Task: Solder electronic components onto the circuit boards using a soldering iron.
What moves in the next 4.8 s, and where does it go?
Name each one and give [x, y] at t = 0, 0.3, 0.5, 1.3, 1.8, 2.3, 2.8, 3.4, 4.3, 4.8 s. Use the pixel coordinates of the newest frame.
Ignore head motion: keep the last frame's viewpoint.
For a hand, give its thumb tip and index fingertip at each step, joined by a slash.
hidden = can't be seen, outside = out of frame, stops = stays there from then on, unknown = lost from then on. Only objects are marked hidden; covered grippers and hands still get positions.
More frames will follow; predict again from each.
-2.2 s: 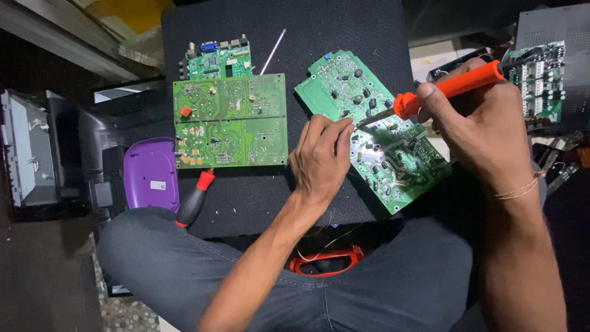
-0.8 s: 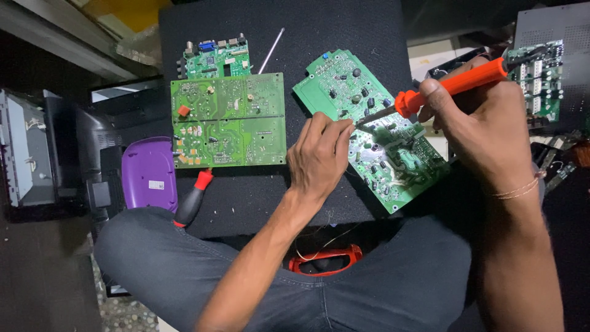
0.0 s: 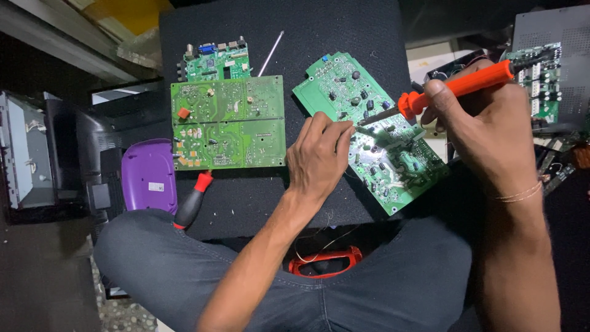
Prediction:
right hand: [429, 81]/[429, 108] [425, 86]/[429, 104] [421, 89]/[427, 100] [416, 80]/[416, 111] [420, 82]/[423, 97] [417, 82]/[418, 101] [420, 81]/[422, 96] [419, 82]/[421, 98] [420, 78]/[418, 100] [423, 80]/[426, 100]

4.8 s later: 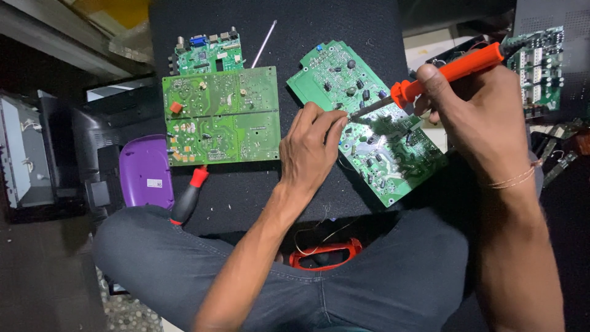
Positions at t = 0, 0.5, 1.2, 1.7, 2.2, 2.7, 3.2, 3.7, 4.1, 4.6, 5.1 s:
orange soldering iron: [435, 77] [451, 71] [503, 44] [499, 43] [500, 43] [498, 43] [502, 44] [505, 46] [504, 45] [507, 47] [510, 48]
left hand: [343, 121]/[343, 114] [341, 122]/[342, 113] [328, 132]/[329, 126] [305, 174]/[306, 175] [310, 175]/[306, 174] [321, 180]/[315, 176] [324, 158]/[324, 158] [328, 152]/[333, 146] [325, 152]/[326, 145] [325, 156]/[327, 142] [330, 157]/[331, 149]
right hand: [420, 66]/[423, 87] [439, 54]/[437, 74] [518, 31]/[513, 40] [523, 26]/[489, 59] [513, 31]/[501, 44] [513, 27]/[507, 43] [515, 28]/[514, 40] [514, 25]/[498, 53] [511, 27]/[509, 45] [509, 30]/[505, 48] [510, 25]/[493, 55]

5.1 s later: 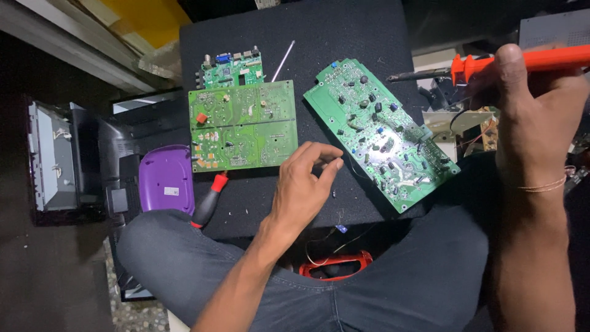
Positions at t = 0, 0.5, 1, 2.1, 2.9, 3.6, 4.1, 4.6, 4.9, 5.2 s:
orange soldering iron: [503, 65] [498, 64] [518, 57] [502, 51] [492, 49] [492, 54] [494, 53] [492, 55] [496, 56] [492, 59]
right hand: [501, 45]/[489, 71] [498, 48]/[500, 67] [524, 42]/[518, 58] [497, 35]/[493, 56] [486, 37]/[490, 57] [483, 42]/[482, 58] [486, 40]/[490, 56] [484, 39]/[483, 60] [488, 42]/[490, 59] [485, 44]/[486, 61]

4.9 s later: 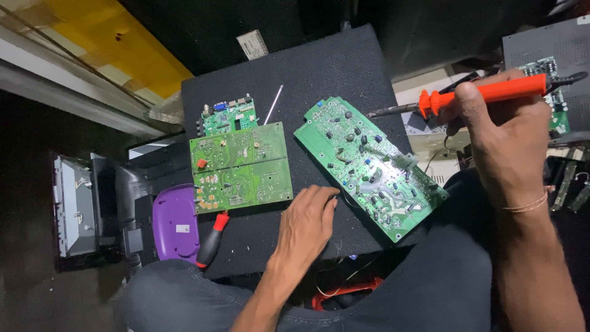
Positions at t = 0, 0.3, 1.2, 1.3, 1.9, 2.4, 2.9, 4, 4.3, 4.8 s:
orange soldering iron: [468, 96] [465, 98] [447, 100] [448, 100] [436, 101] [387, 59] [364, 50] [360, 60] [373, 53] [414, 20]
left hand: [331, 201]/[336, 192] [328, 203]/[333, 193] [298, 208]/[300, 194] [300, 208]/[304, 192] [306, 200]/[313, 192] [306, 199]/[311, 189] [308, 199]/[314, 191] [311, 194]/[311, 174] [311, 195]/[312, 176] [314, 198]/[315, 181]
right hand: [457, 84]/[463, 97] [455, 85]/[461, 99] [438, 92]/[444, 103] [436, 89]/[444, 101] [424, 91]/[429, 105] [374, 51]/[377, 66] [355, 43]/[354, 54] [349, 50]/[352, 77] [359, 38]/[367, 64] outside/[418, 38]

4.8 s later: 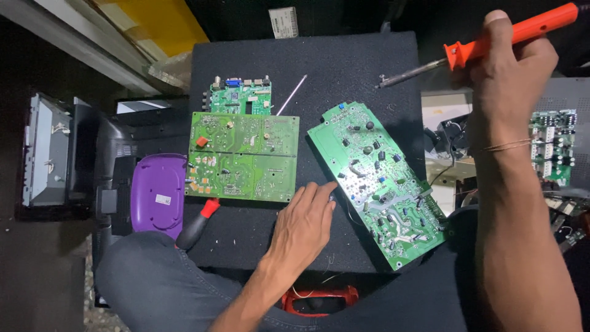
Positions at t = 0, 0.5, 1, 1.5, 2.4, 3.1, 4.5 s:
orange soldering iron: [493, 40] [480, 40] [456, 46] [438, 51] [410, 63] [392, 71] [388, 71]
right hand: [495, 14]/[491, 60] [485, 14]/[490, 56] [459, 19]/[462, 49] [437, 25]/[438, 60] [405, 43]/[419, 66] [383, 55]/[394, 76] [378, 58]/[390, 74]

